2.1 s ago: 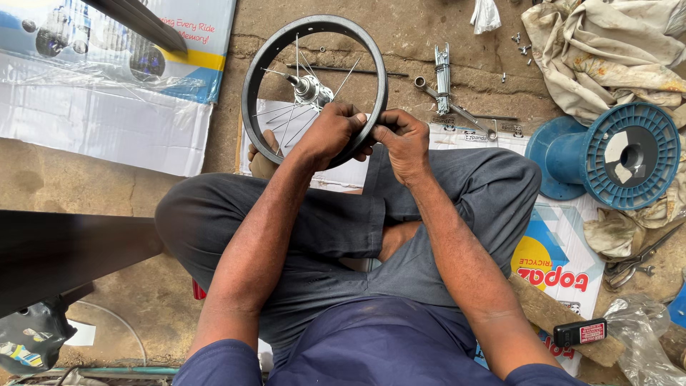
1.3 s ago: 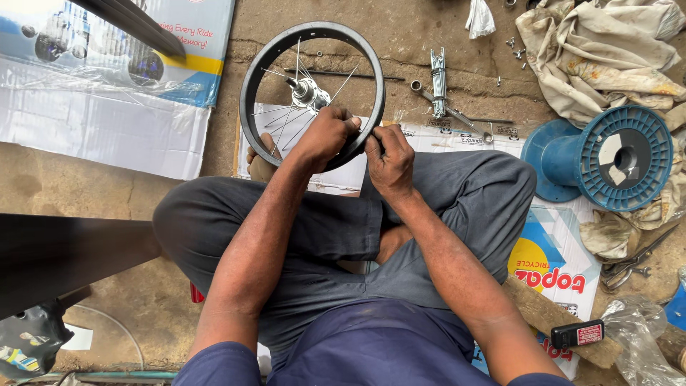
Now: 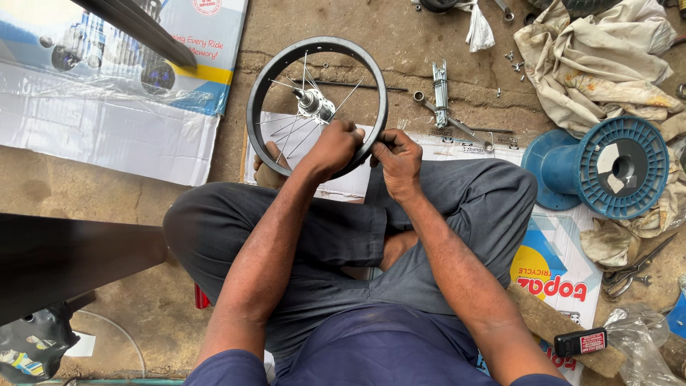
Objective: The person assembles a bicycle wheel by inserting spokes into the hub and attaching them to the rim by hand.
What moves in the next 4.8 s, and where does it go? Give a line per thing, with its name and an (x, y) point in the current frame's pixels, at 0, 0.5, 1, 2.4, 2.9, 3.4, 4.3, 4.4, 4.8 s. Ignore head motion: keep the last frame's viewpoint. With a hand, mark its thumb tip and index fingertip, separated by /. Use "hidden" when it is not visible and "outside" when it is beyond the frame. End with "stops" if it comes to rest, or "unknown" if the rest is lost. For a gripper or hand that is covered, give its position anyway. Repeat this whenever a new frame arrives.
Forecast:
small black-rimmed spoked bicycle wheel: (317, 107) (315, 105) (316, 109) (317, 111) (318, 111) (335, 112) (329, 102) stops
left hand: (363, 129)/(364, 141) (366, 130)/(358, 152) (367, 140)/(365, 149) (346, 131)/(354, 137) (355, 161)/(350, 160) (335, 154)/(336, 148) (326, 139)/(333, 131) stops
right hand: (372, 143)/(373, 139) (373, 146)/(373, 143) (377, 146)/(375, 144) (376, 138)/(386, 114) (376, 135)/(400, 113) (357, 123)/(359, 89) (357, 107)/(346, 75) (362, 110)/(352, 79) (349, 142)/(355, 132)

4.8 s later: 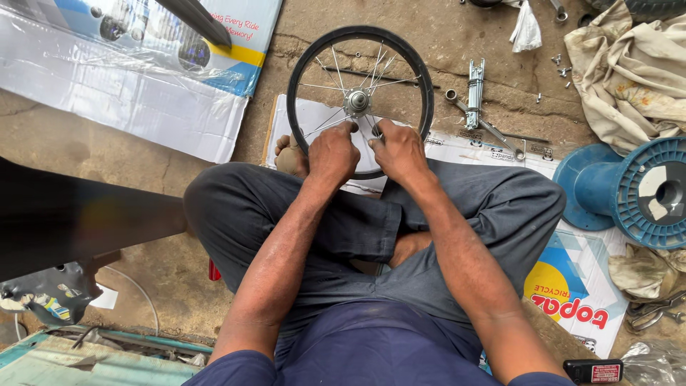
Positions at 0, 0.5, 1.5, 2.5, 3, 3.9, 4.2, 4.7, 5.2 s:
small black-rimmed spoked bicycle wheel: (360, 102) (378, 103) (365, 98) (369, 100) (369, 96) (347, 92) (341, 87) (344, 91) (359, 92)
left hand: (347, 139)/(354, 128) (368, 139)/(368, 126) (370, 120)/(367, 115) (383, 115)/(381, 124) (378, 117)/(371, 118) (392, 116)/(392, 131) (385, 105)/(381, 115) (381, 104)/(371, 111) (392, 101)/(392, 113)
right hand: (373, 141)/(380, 132) (374, 134)/(377, 133) (424, 114)/(436, 102) (422, 119)/(428, 101) (422, 115)/(430, 93) (557, 86)/(558, 76) (539, 102)/(548, 103) (544, 88)/(547, 83) (411, 123)/(415, 116)

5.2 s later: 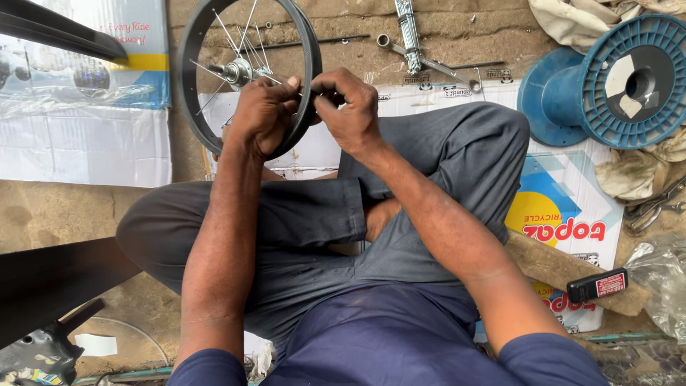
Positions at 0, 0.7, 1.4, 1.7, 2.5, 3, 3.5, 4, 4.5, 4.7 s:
small black-rimmed spoked bicycle wheel: (249, 73) (241, 77) (236, 83) (239, 87) (250, 83) (251, 84) (252, 84) (255, 80) stops
left hand: (291, 73)/(298, 87) (294, 87)/(287, 91) (294, 91)/(287, 97) (302, 94)/(298, 104) (313, 103)/(314, 109) (311, 100)/(312, 110) (315, 103)/(312, 110) (296, 88)/(300, 101) (299, 90)/(308, 97) (310, 93)/(312, 93)
right hand: (318, 94)/(317, 86) (312, 109)/(314, 108) (309, 116)/(314, 107) (311, 119)/(321, 108) (311, 120)/(317, 114) (314, 119)/(322, 111) (312, 119)/(320, 111) (318, 118)/(324, 111) (333, 108)/(334, 100) (328, 103)/(331, 97)

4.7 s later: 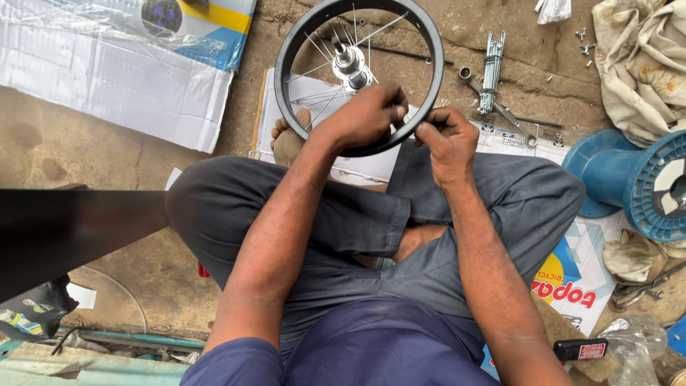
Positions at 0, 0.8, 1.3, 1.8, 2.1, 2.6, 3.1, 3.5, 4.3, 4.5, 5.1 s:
small black-rimmed spoked bicycle wheel: (358, 73) (363, 60) (363, 63) (363, 63) (363, 61) stops
left hand: (404, 108)/(404, 106) (416, 99)/(414, 102) (416, 95)/(413, 106) (417, 94)/(415, 103) stops
right hand: (419, 122)/(422, 118) (419, 115)/(425, 109) (420, 115)/(425, 118) (425, 114)/(428, 109) stops

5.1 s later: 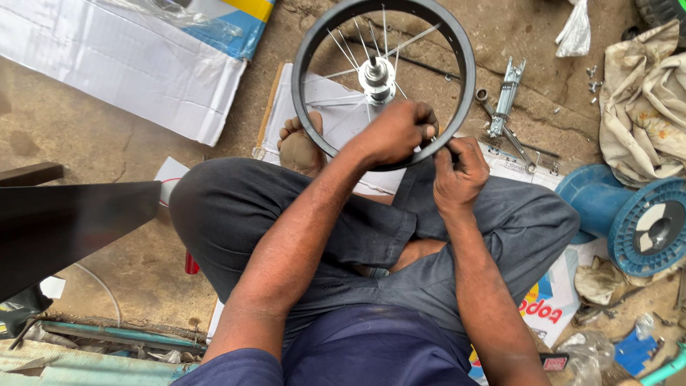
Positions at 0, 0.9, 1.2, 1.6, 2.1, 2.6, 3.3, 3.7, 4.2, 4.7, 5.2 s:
small black-rimmed spoked bicycle wheel: (383, 79) (385, 79) (379, 81) (377, 80) (376, 77) (377, 83) (379, 91) (377, 82) (379, 82) (382, 82) (394, 92)
left hand: (434, 129)/(433, 131) (437, 137)/(418, 143) (431, 140)/(422, 136) (427, 135)/(407, 141) (427, 127)/(407, 140) (423, 142)/(416, 146) (388, 141)/(380, 133) (391, 99)/(377, 89) (397, 112)/(385, 89) (392, 115)/(390, 98) (396, 120)/(382, 110)
right hand: (435, 146)/(442, 142) (437, 155)/(448, 150) (431, 150)/(440, 143) (426, 148)/(434, 146) (423, 150)/(430, 149) (418, 153)/(425, 150) (441, 124)/(453, 104) (431, 134)/(448, 116) (463, 120)/(447, 113) (460, 71)/(411, 66) (497, 86)/(451, 72)

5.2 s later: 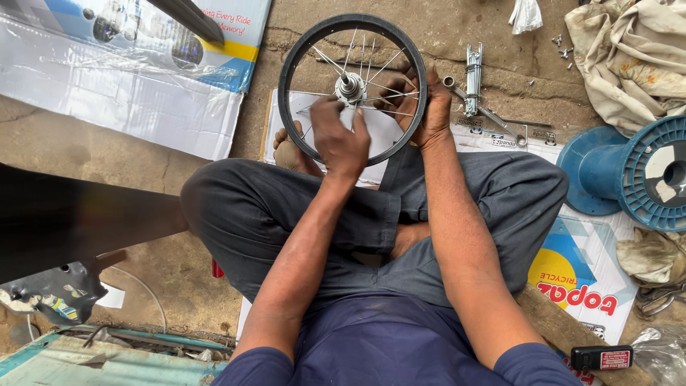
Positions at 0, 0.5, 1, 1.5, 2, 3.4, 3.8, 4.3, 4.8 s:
left hand: (356, 110)/(341, 104) (368, 111)/(369, 101) (373, 116)/(369, 113) (372, 113)/(369, 110) (390, 133)/(385, 126) (386, 98)/(388, 109) (385, 97)/(389, 111) (386, 105)/(390, 117) (385, 104)/(390, 117)
right hand: (437, 66)/(400, 67) (428, 69)/(401, 69) (407, 94)/(409, 63) (413, 100)/(413, 72) (414, 90)/(423, 75) (403, 116)/(409, 104) (394, 115)/(399, 111) (396, 118)/(402, 114) (391, 119)/(394, 116)

